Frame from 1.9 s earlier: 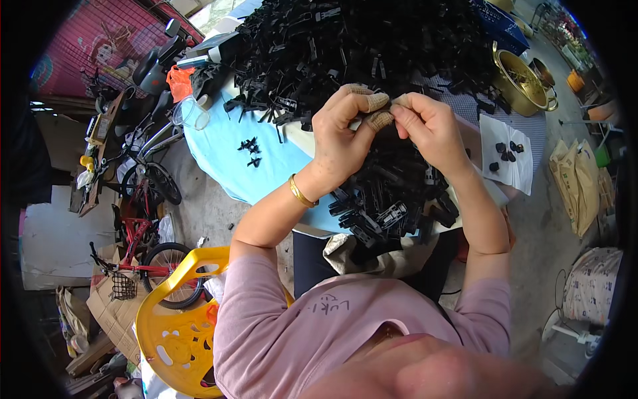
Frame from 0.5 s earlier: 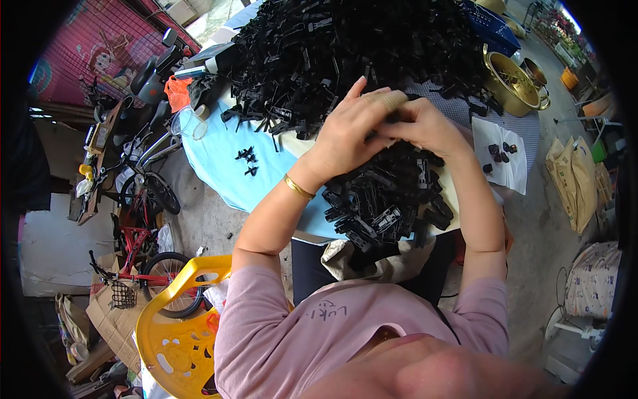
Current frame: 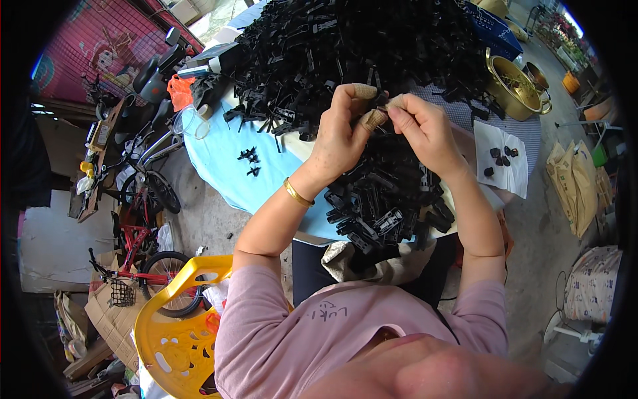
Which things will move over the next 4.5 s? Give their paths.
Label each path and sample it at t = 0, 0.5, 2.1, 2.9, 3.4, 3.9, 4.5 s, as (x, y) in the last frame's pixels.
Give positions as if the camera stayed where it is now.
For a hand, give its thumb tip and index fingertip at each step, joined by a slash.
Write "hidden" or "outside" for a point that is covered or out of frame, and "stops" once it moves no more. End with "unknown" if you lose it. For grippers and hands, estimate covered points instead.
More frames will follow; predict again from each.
black plastic clip: (380, 101) (383, 109) (379, 115) hidden hidden hidden hidden
black plastic clip: hidden hidden hidden (397, 103) (377, 114) (374, 108) (371, 116)
thin metal pick tool: (384, 110) hidden hidden (411, 98) (394, 112) (381, 114) hidden
left hand: (380, 116)/(368, 93) (378, 117)/(378, 106) (383, 127)/(377, 101) (368, 102)/(379, 90) (378, 130)/(389, 108) (384, 126)/(377, 94) (387, 124)/(377, 103)
right hand: (393, 109)/(389, 115) (391, 113)/(388, 122) (389, 115)/(380, 118) (412, 105)/(411, 88) (396, 125)/(390, 99) (391, 114)/(382, 114) (389, 116)/(382, 121)

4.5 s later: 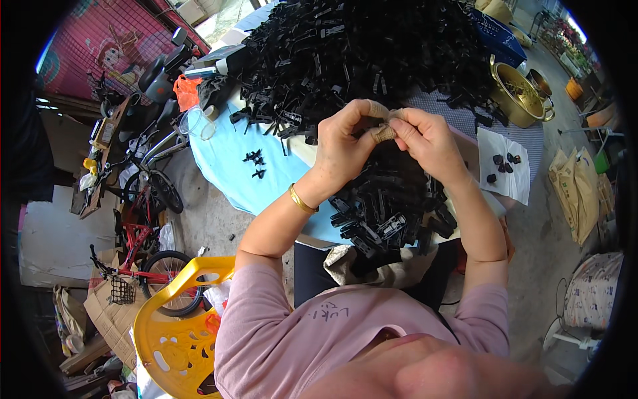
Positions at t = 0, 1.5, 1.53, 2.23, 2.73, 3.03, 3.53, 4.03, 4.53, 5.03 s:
black plastic clip: (377, 122) (390, 116) (390, 117) hidden hidden hidden hidden hidden hidden hidden
black plastic clip: hidden hidden hidden (452, 102) (408, 106) (388, 109) (378, 109) (384, 112) (363, 102) (390, 119)
thin metal pick tool: hidden (390, 123) (390, 124) (444, 101) (427, 88) (402, 111) (384, 116) (386, 118) (402, 115) (407, 117)
left hand: (392, 130)/(383, 109) (389, 132)/(387, 108) (389, 132)/(387, 109) (403, 174)/(408, 148) (395, 144)/(382, 84) (394, 141)/(387, 89) (389, 126)/(374, 102) (383, 126)/(380, 105) (357, 92)/(365, 79) (400, 140)/(396, 100)
right hand: (394, 122)/(387, 127) (401, 123)/(399, 125) (400, 123)/(398, 126) (461, 101)/(453, 89) (418, 90)/(419, 84) (389, 118)/(387, 116) (391, 117)/(387, 119) (392, 117)/(390, 125) (396, 125)/(399, 111) (395, 121)/(400, 115)

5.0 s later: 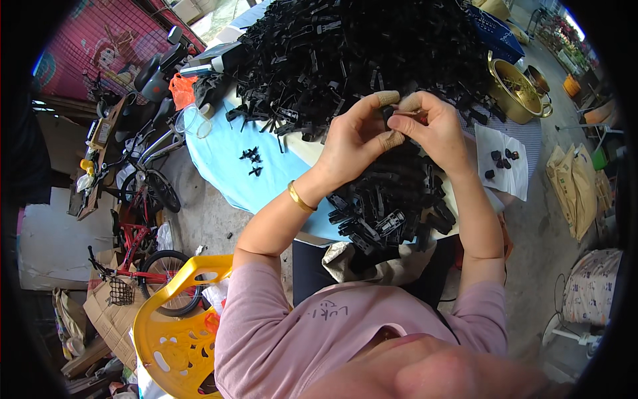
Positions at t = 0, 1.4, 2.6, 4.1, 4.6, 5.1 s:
black plastic clip: hidden (366, 106) (380, 109) (392, 113) (395, 135) (380, 110)
thin metal pick tool: (405, 113) (417, 100) (402, 113) (404, 109) (395, 112) (385, 117)
left hand: (397, 136)/(394, 96) (370, 107)/(373, 83) (389, 133)/(378, 85) (389, 134)/(385, 90) (389, 155)/(391, 138) (387, 119)/(375, 104)
right hand: (393, 117)/(398, 111) (418, 100)/(414, 92) (389, 120)/(393, 118) (394, 122)/(397, 102) (402, 139)/(391, 120) (395, 115)/(390, 116)

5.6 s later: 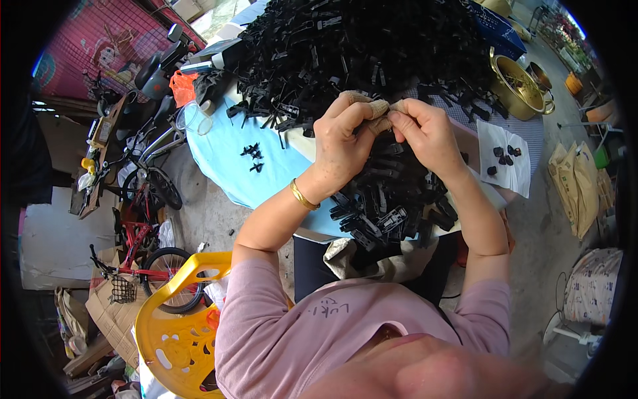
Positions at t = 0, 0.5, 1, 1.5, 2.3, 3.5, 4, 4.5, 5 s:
black plastic clip: hidden (421, 95) (390, 81) (383, 95) (383, 103) (379, 102) (378, 105) (378, 108) (378, 116)
thin metal pick tool: (416, 96) (433, 88) (411, 87) (398, 104) hidden (392, 104) (387, 112) (387, 115) (405, 105)
left hand: (384, 120)/(379, 108) (405, 180)/(410, 153) (395, 127)/(369, 66) (391, 137)/(382, 72) (381, 115)/(374, 97) (389, 120)/(385, 89) (387, 119)/(385, 88) (386, 124)/(381, 98) (393, 125)/(386, 99)
right hand: (392, 114)/(390, 121) (440, 93)/(435, 81) (399, 89)/(398, 84) (382, 105)/(382, 111) (391, 108)/(387, 116) (399, 104)/(395, 107) (397, 111)/(388, 112) (397, 115)/(389, 119) (422, 93)/(413, 89)

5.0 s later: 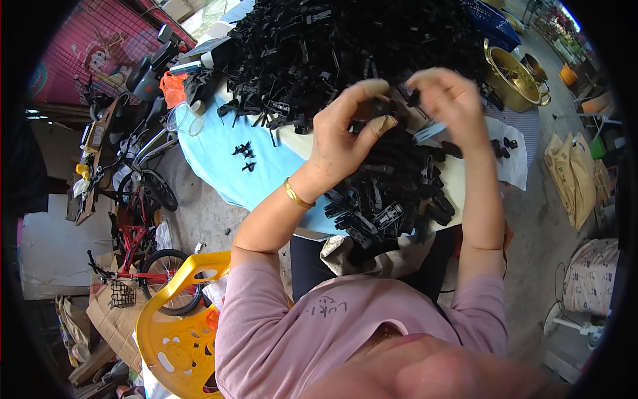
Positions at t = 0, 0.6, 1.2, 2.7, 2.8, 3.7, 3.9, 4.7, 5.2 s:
black plastic clip: hidden (402, 94) (369, 102) (399, 85) (405, 84) (425, 86) (415, 72) (414, 89) hidden
thin metal pick tool: (403, 99) (417, 91) (407, 95) (417, 88) (421, 85) (427, 77) (428, 75) (447, 88) (454, 92)
left hand: (391, 119)/(383, 92) (375, 99)/(382, 84) (371, 111)/(380, 87) (400, 103)/(415, 61) (404, 102)/(420, 59) (420, 95)/(414, 89) (417, 87)/(409, 72) (421, 105)/(424, 86) (421, 158)/(431, 134)
right hand: (420, 86)/(410, 82) (425, 103)/(418, 89) (402, 110)/(397, 83) (403, 93)/(410, 81) (407, 89)/(414, 79) (435, 84)/(421, 76) (436, 78)/(427, 75) (443, 76)/(445, 75) (458, 95)/(456, 89)

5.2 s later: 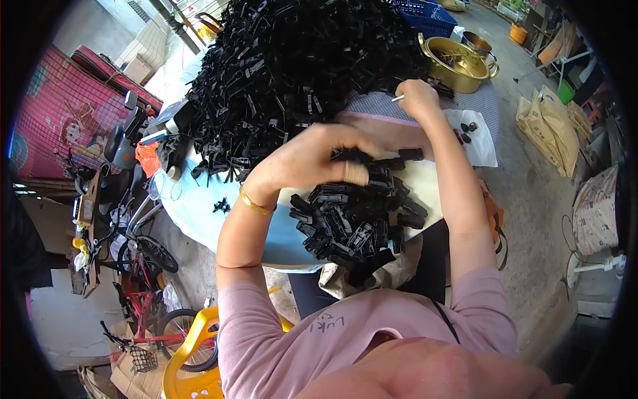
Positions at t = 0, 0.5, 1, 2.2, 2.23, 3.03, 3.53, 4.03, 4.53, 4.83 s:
black plastic clip: hidden (356, 114) (341, 98) (346, 107) (346, 107) (349, 106) (341, 104) (356, 132) hidden hidden
thin metal pick tool: (398, 98) (361, 116) (351, 100) hidden hidden (368, 101) (349, 109) (401, 79) (404, 101) (368, 119)
left hand: (367, 178)/(373, 152) (347, 114)/(344, 84) (349, 112)/(330, 86) (346, 113)/(340, 98) (345, 113)/(340, 98) (363, 123)/(360, 89) (354, 113)/(345, 95) (366, 150)/(367, 122) (360, 118)/(360, 113) (335, 94)/(359, 104)
right hand: (402, 99)/(399, 94) (345, 122)/(341, 107) (358, 97)/(353, 101) (354, 105)/(350, 109) (355, 106)/(350, 109) (352, 109)/(358, 98) (355, 106)/(349, 109) (395, 85)/(398, 81) (416, 101)/(414, 98) (366, 112)/(366, 113)

